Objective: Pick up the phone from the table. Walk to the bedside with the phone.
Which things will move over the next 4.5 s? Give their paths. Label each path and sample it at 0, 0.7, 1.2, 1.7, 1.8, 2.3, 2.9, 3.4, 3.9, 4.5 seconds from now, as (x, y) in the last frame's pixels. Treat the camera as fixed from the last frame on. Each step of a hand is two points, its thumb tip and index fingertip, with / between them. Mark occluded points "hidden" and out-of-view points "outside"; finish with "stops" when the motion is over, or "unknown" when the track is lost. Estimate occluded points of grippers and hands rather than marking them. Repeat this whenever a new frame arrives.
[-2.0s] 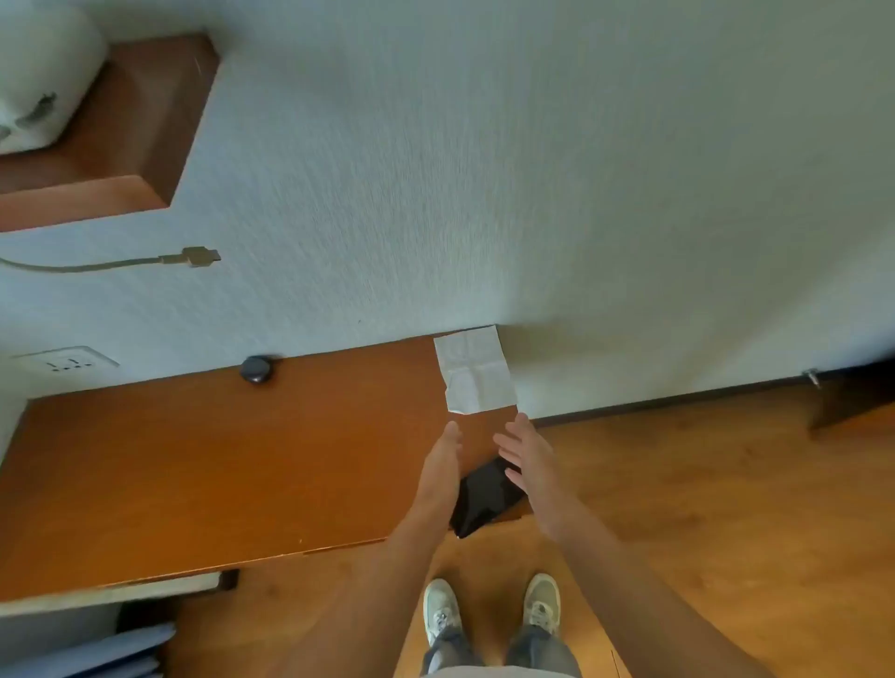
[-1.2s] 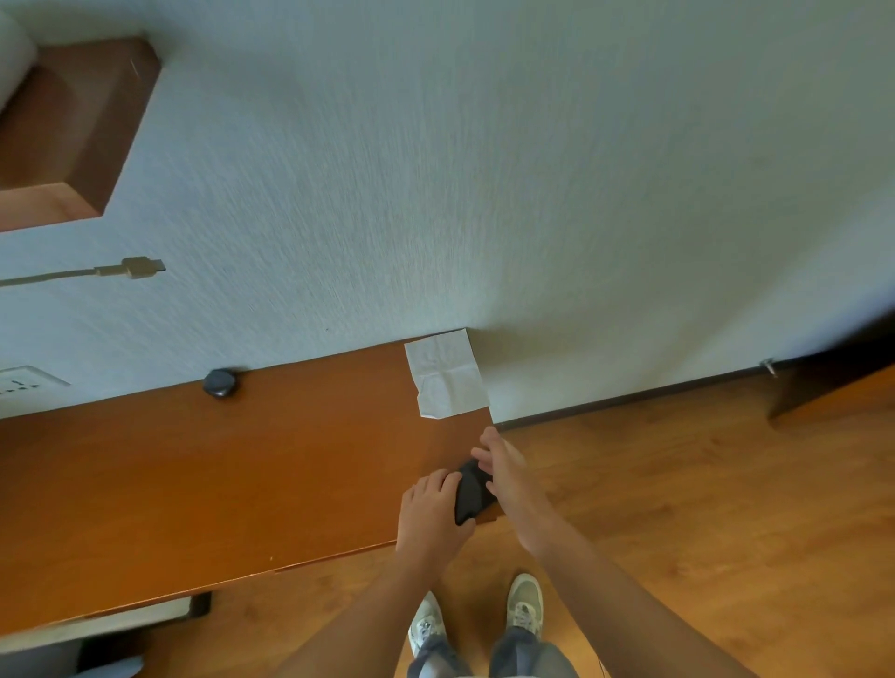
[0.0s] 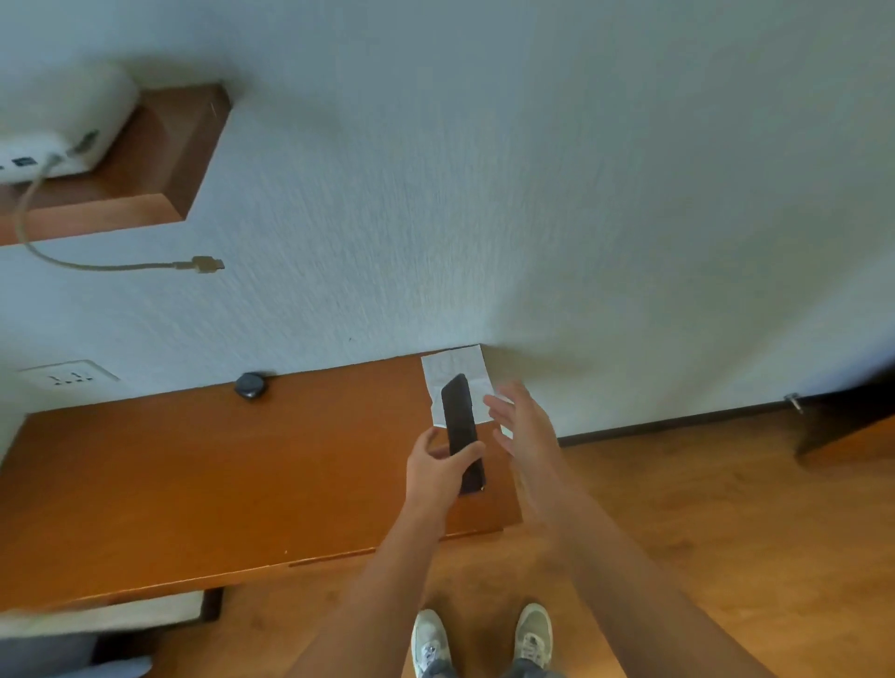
black smartphone: (463, 432) (438, 122) (493, 19) (560, 61) (586, 54) (740, 214) hidden hidden hidden hidden
left hand: (481, 439)/(437, 422) (465, 160)/(445, 142) (516, 70)/(495, 87) (556, 100)/(561, 127) (586, 94)/(585, 125) (781, 208)/(752, 209) unknown
right hand: (506, 380)/(493, 382) (535, 78)/(494, 99) outside/(527, 10) (724, 15)/(626, 50) (744, 19)/(642, 52) outside unknown

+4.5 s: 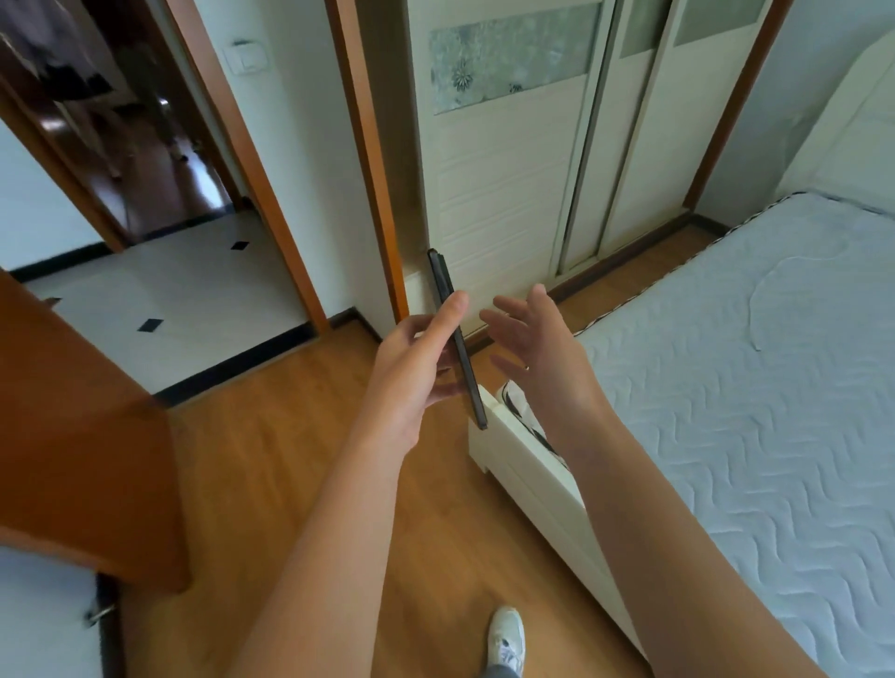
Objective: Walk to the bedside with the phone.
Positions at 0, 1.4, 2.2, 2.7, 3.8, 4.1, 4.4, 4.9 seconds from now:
black smartphone: (459, 340) (429, 98) (504, 55) (535, 43) (660, 14) (683, 9) (696, 8) (738, 7)
left hand: (472, 294)/(454, 315) (428, 65)/(440, 101) (511, 24)/(514, 57) (538, 12)/(547, 44) outside/(670, 12) outside/(692, 6) outside/(701, 9) outside/(746, 9)
right hand: (532, 285)/(492, 295) (496, 68)/(491, 84) (552, 37)/(546, 52) (578, 22)/(576, 35) outside/(689, 11) outside outside/(718, 0) outside/(765, 7)

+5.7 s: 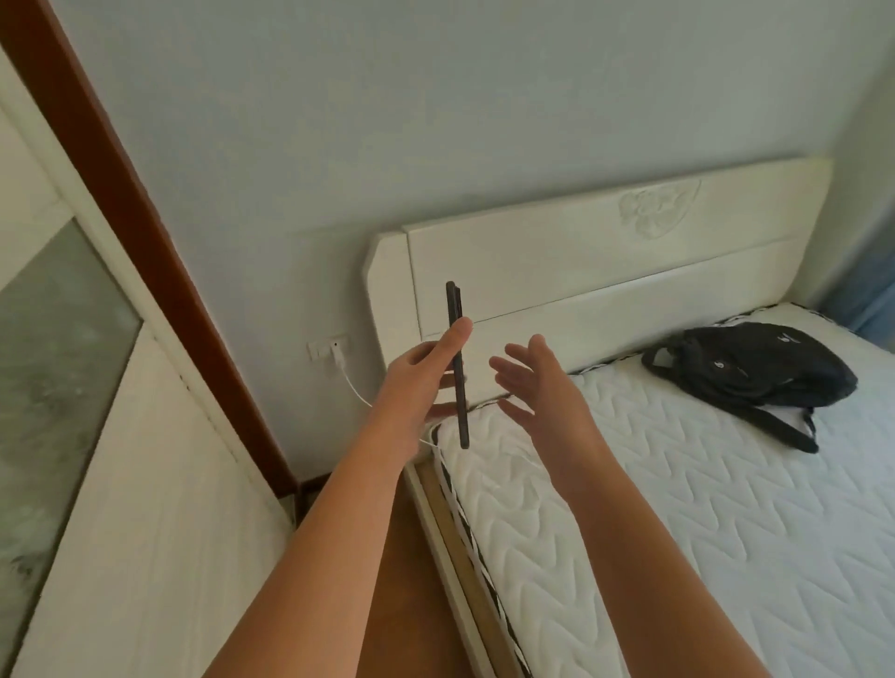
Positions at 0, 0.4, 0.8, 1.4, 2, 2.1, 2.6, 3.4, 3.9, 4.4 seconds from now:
black smartphone: (457, 365) (544, 358) (571, 350) (546, 286) (551, 287) (548, 286) (533, 307) (547, 334) (606, 361) (789, 511)
left hand: (474, 321)/(468, 346) (564, 321)/(552, 347) (593, 317)/(581, 340) (559, 259)/(556, 282) (566, 259)/(565, 288) (562, 258)/(560, 288) (548, 282)/(546, 309) (564, 316)/(559, 337) (627, 337)/(620, 368) (842, 485)/(809, 521)
right hand: (531, 338)/(504, 345) (621, 334)/(587, 340) (646, 330)/(614, 337) (588, 280)/(579, 293) (595, 276)/(588, 291) (595, 280)/(587, 293) (588, 307)/(582, 320) (581, 333)/(574, 344) (647, 366)/(638, 376) (880, 531)/(844, 532)

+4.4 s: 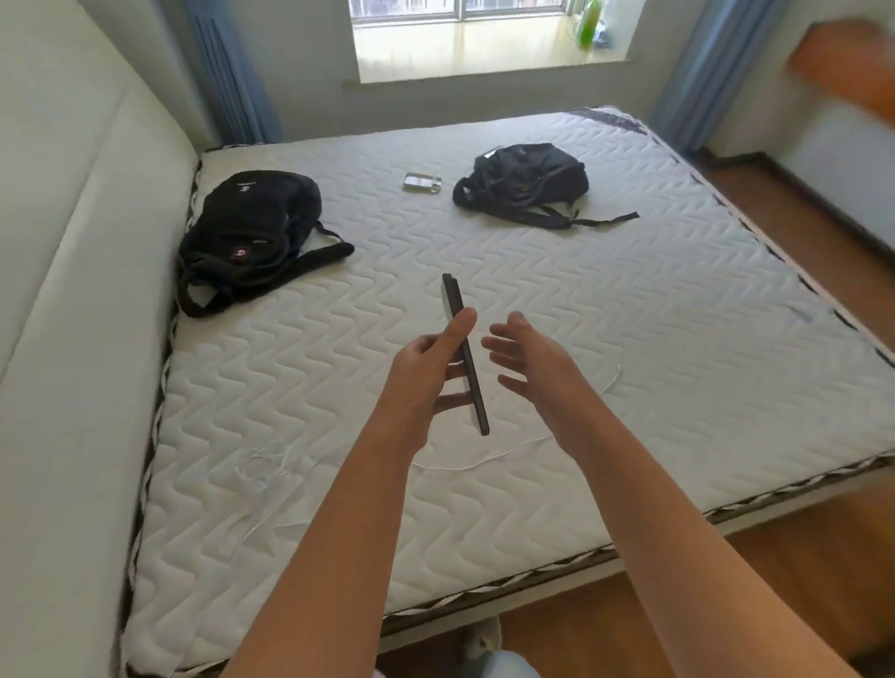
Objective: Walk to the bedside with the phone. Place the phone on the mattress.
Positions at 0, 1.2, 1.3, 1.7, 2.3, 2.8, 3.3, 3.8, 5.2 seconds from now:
black smartphone: (466, 355) (589, 307) (633, 306) (650, 315) (548, 371) (521, 408) (524, 404) stops
left hand: (473, 309)/(469, 339) (626, 263)/(584, 297) (672, 265)/(635, 303) (687, 273)/(642, 307) (568, 344)/(538, 362) (536, 388)/(508, 401) (532, 395)/(506, 395) (514, 409)/(511, 410) (586, 371)/(584, 374)
right hand: (511, 311)/(487, 324) (639, 268)/(598, 285) (677, 265)/(633, 283) (692, 267)/(652, 280) (590, 337)/(573, 340) (552, 386)/(541, 391) (551, 391)/(545, 395) (546, 391)/(539, 392) (623, 380)/(618, 375)

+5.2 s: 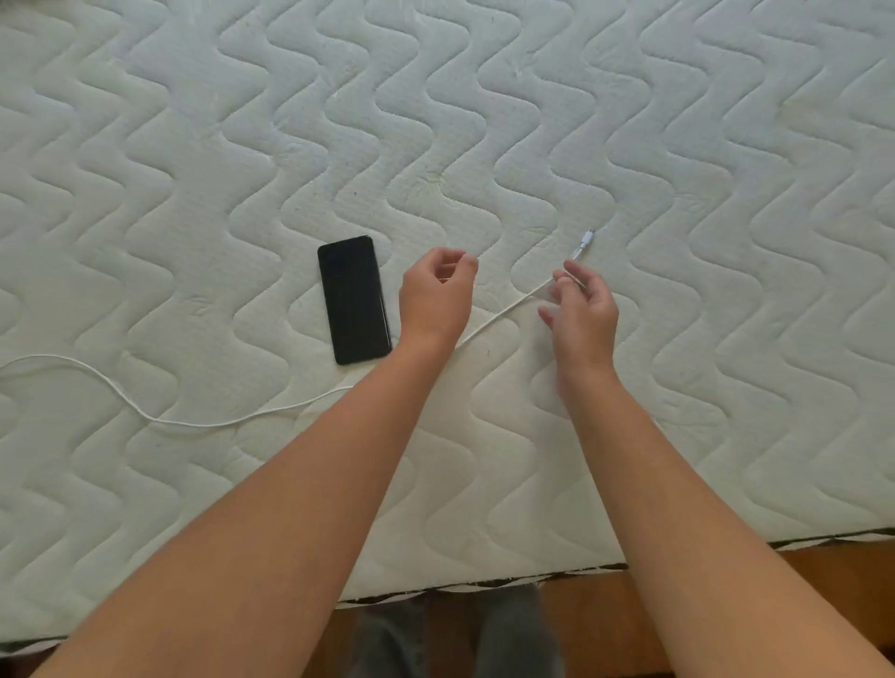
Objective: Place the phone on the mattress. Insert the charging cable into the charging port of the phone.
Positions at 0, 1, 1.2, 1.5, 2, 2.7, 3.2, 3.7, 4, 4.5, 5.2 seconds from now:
white charging cable: (154, 419) (193, 414) (192, 414) (194, 411) (167, 395) (163, 390) stops
left hand: (471, 256)/(474, 259) (584, 304)/(571, 309) (574, 313)/(575, 315) (529, 341)/(514, 353) (333, 364)/(351, 329) (324, 389)/(352, 335) (327, 389)/(352, 336) (322, 389)/(351, 337) (323, 388)/(352, 336) (324, 386)/(351, 336) (327, 378)/(351, 333)
right hand: (565, 281)/(564, 264) (617, 275)/(592, 269) (619, 273)/(591, 272) (528, 318)/(517, 320) (388, 395)/(386, 399) (360, 379)/(363, 387) (364, 373)/(369, 381) stops

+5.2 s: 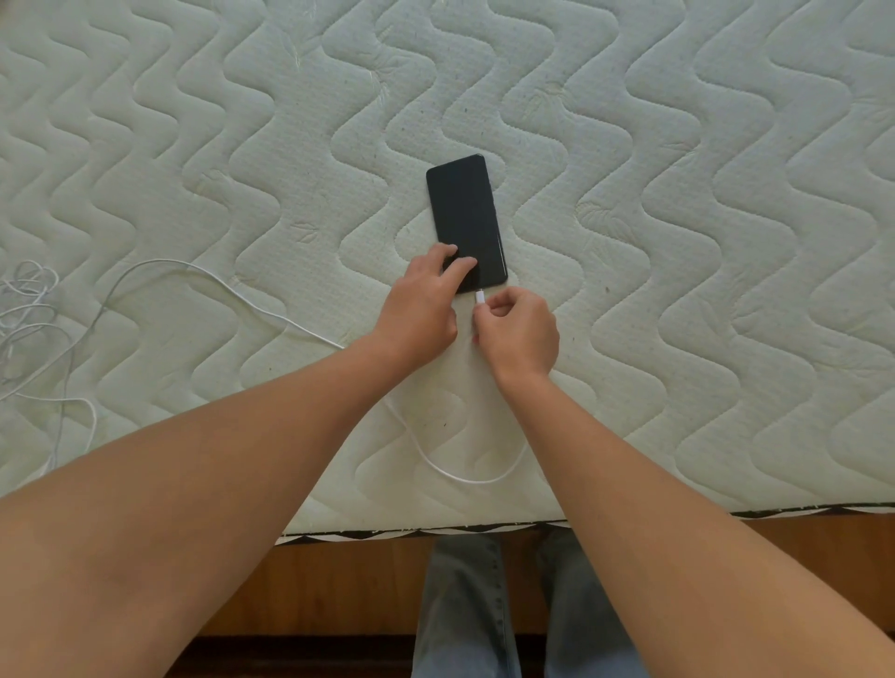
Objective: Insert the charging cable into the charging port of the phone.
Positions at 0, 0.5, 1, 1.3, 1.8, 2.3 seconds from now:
white charging cable: (271, 313) (254, 303) (356, 356) stops
left hand: (440, 306)/(464, 260) (495, 238)/(468, 177) (500, 252)/(469, 160) (501, 254)/(468, 159) (499, 260)/(471, 161) (498, 261)/(473, 161)

